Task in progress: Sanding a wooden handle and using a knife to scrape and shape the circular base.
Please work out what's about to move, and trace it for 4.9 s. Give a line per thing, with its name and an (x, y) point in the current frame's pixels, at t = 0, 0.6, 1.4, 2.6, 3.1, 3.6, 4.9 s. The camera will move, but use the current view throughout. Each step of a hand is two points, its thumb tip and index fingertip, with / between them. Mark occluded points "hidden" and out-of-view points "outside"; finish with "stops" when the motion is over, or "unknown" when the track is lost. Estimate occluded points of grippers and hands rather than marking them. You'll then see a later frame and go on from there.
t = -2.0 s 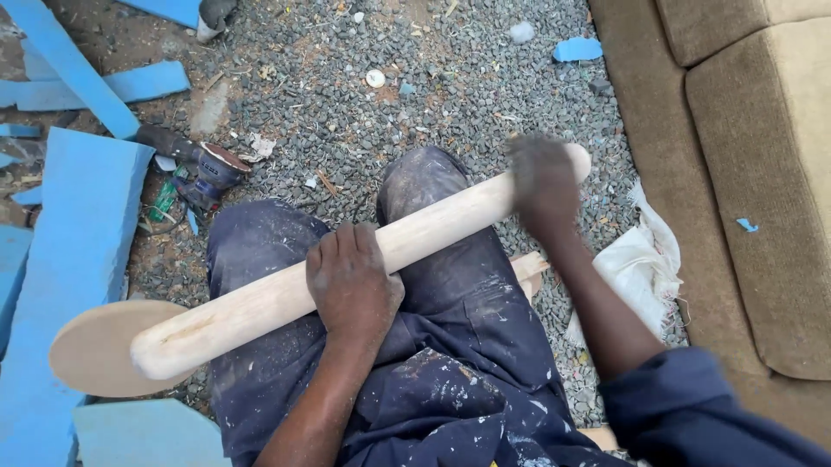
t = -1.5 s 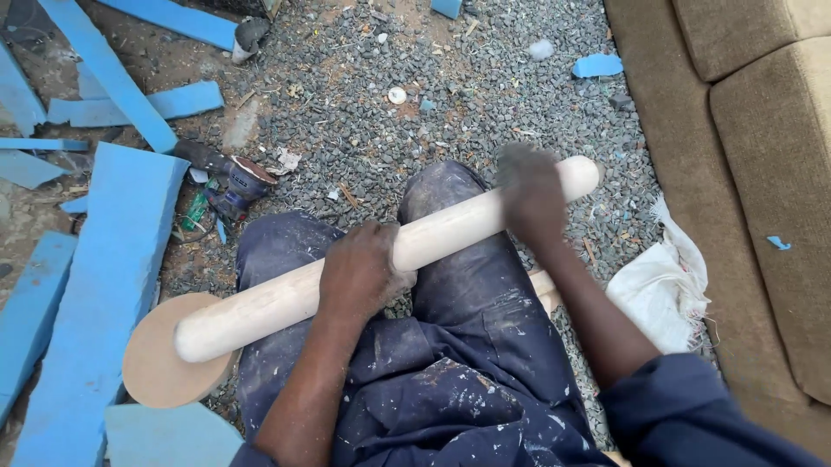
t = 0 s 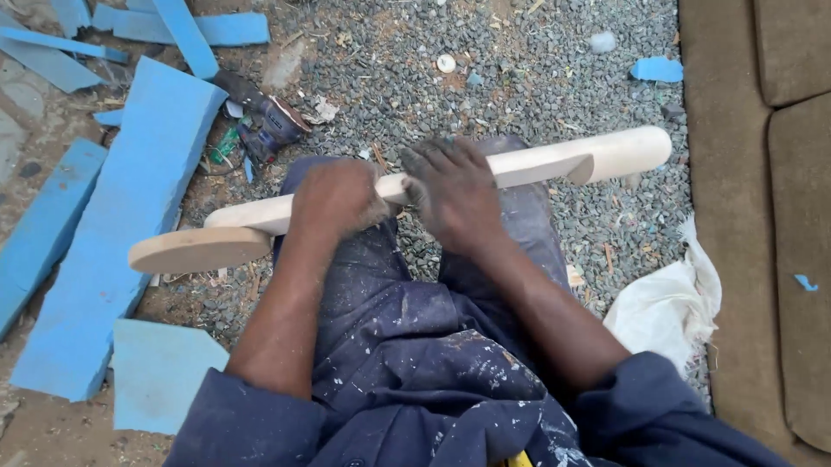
wooden handle with round base: (428, 184) (430, 217) (444, 205) (435, 208) (432, 207) (438, 202) (448, 199)
folded dark sandpaper: (410, 189) hidden hidden (522, 159) (497, 166) (531, 158) hidden
left hand: (372, 198)/(364, 193) (435, 256)/(395, 204) (407, 230)/(387, 200) (394, 239)/(380, 205) (389, 238)/(377, 202) (389, 240)/(378, 199) (304, 160)/(333, 133)
right hand: (402, 181)/(404, 156) (518, 147)/(514, 143) (467, 181)/(461, 167) (493, 185)/(479, 161) (478, 198)/(467, 171) (500, 186)/(496, 174) (516, 145)/(516, 131)

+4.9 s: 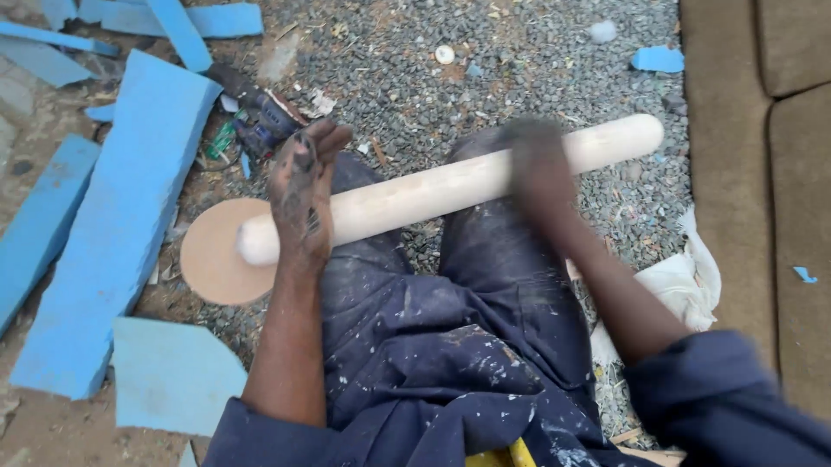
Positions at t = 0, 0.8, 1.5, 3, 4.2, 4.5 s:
wooden handle with round base: (444, 189) (443, 177) (475, 173) (480, 166) (469, 160) (475, 158)
folded dark sandpaper: hidden (350, 205) hidden (433, 191) (442, 168) (517, 139)
left hand: (299, 146)/(328, 121) (300, 133)/(310, 122) (333, 164)/(327, 175) (257, 155)/(271, 180) (286, 170)/(270, 176) (291, 175)/(275, 177)
right hand: (513, 139)/(513, 126) (334, 188)/(338, 160) (497, 148)/(487, 131) (444, 145)/(424, 137) (464, 200)/(431, 144) (543, 169)/(516, 113)

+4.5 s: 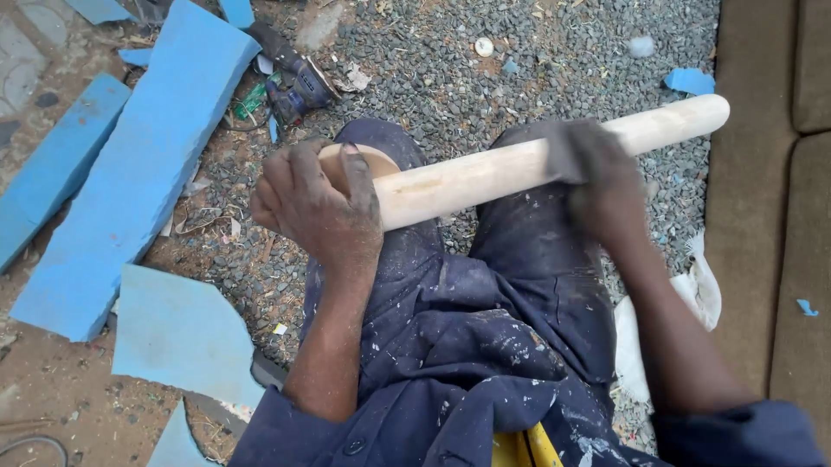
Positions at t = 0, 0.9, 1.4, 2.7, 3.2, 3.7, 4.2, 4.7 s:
wooden handle with round base: (535, 163) (533, 178) (543, 165) (537, 172) (542, 168) (533, 172) (516, 175) (509, 180)
folded dark sandpaper: (567, 153) (560, 180) (489, 174) hidden (520, 167) (576, 157) (491, 154) (438, 168)
left hand: (347, 150)/(330, 149) (349, 161)/(364, 157) (360, 162)/(370, 158) (348, 168)/(368, 161) (351, 161)/(369, 156) (342, 166)/(362, 158) (338, 164)/(356, 158) (339, 159)/(354, 158)
right hand: (588, 187)/(573, 127) (526, 173)/(563, 166) (462, 178)/(470, 166) (518, 164)/(506, 152) (512, 171)/(497, 150) (553, 157)/(568, 129) (485, 172)/(479, 117) (414, 179)/(412, 144)

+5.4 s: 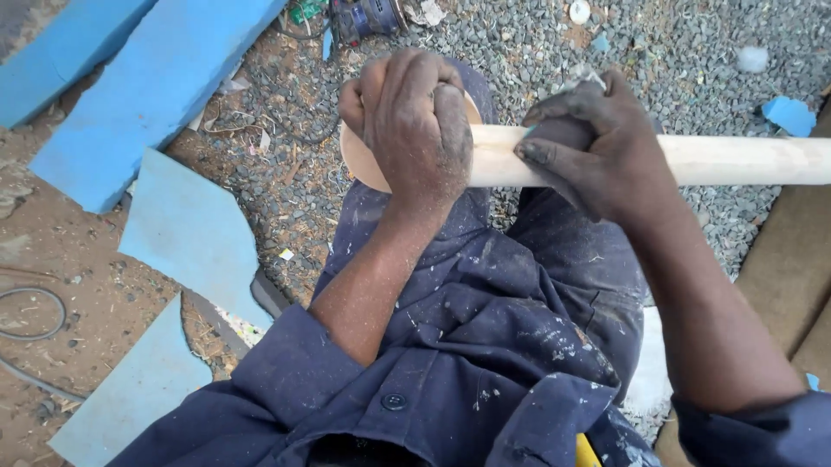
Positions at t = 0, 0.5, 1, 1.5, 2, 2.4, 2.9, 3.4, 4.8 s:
wooden handle with round base: (636, 158) (641, 161) (637, 150) (669, 153) (642, 157) (633, 153) (641, 142) (642, 136) (631, 135)
folded dark sandpaper: (561, 135) (523, 129) (558, 138) (584, 145) (485, 150) hidden hidden hidden (519, 133)
left hand: (436, 85)/(456, 91) (438, 82)/(462, 86) (429, 82)/(453, 83) (450, 97)/(469, 102) (445, 76)/(451, 74) (472, 95)/(474, 98) (499, 118)/(485, 110) (461, 131)/(455, 87) (424, 78)/(422, 74)
right hand: (522, 151)/(537, 126) (498, 147)/(509, 115) (673, 103)/(653, 97) (588, 128)/(581, 139) (479, 146)/(509, 97) (650, 117)/(645, 110) (653, 104)/(650, 96) (694, 104)/(687, 93) (513, 141)/(525, 85)

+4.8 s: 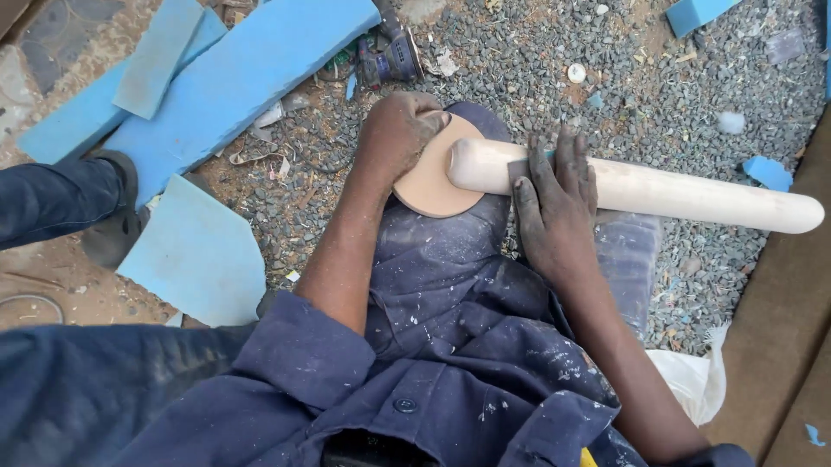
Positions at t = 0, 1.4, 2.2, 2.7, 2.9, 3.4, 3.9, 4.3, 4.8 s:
wooden handle with round base: (623, 187) (611, 192) (615, 194) (607, 184) (597, 177) (592, 168) (599, 170) stops
folded dark sandpaper: (526, 175) (479, 133) (524, 182) (515, 183) (490, 174) (498, 179) (501, 201) (542, 207) (504, 188)
left hand: (445, 121)/(444, 119) (455, 123)/(458, 121) (446, 121)/(453, 123) (450, 125)/(454, 126) (448, 132)/(453, 123) (458, 135)/(460, 141) (467, 136)/(465, 126) (466, 133)/(466, 126) (471, 133)/(474, 130)
right hand: (521, 182)/(534, 136) (476, 131)/(483, 106) (504, 178)/(532, 136) (492, 179)/(521, 136) (473, 160)/(486, 134) (480, 173)/(490, 158) (490, 194)/(493, 182) (523, 210)/(529, 192) (491, 187)/(498, 172)

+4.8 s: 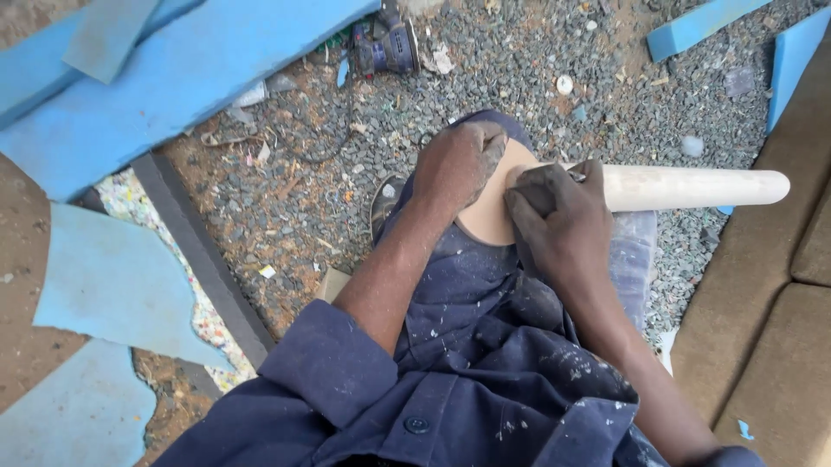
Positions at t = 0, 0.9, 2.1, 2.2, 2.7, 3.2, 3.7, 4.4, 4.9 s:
folded dark sandpaper: (534, 200) (530, 179) (567, 208) (550, 208) (526, 198) (528, 197) (561, 213) (522, 176) (520, 171)
left hand: (503, 142)/(498, 138) (492, 138)/(494, 147) (485, 135)/(484, 154) (487, 135)/(490, 145) (489, 136)/(492, 152) (488, 134)/(485, 153) (486, 136)/(487, 146) (495, 134)/(489, 128) (494, 132)/(491, 127)
right hand: (521, 198)/(528, 184) (513, 180)/(523, 168) (543, 208)/(562, 185) (525, 206)/(543, 186) (506, 199)/(517, 187) (509, 197)/(518, 183) (535, 217)/(548, 204) (509, 173)/(514, 162) (508, 173)/(512, 164)

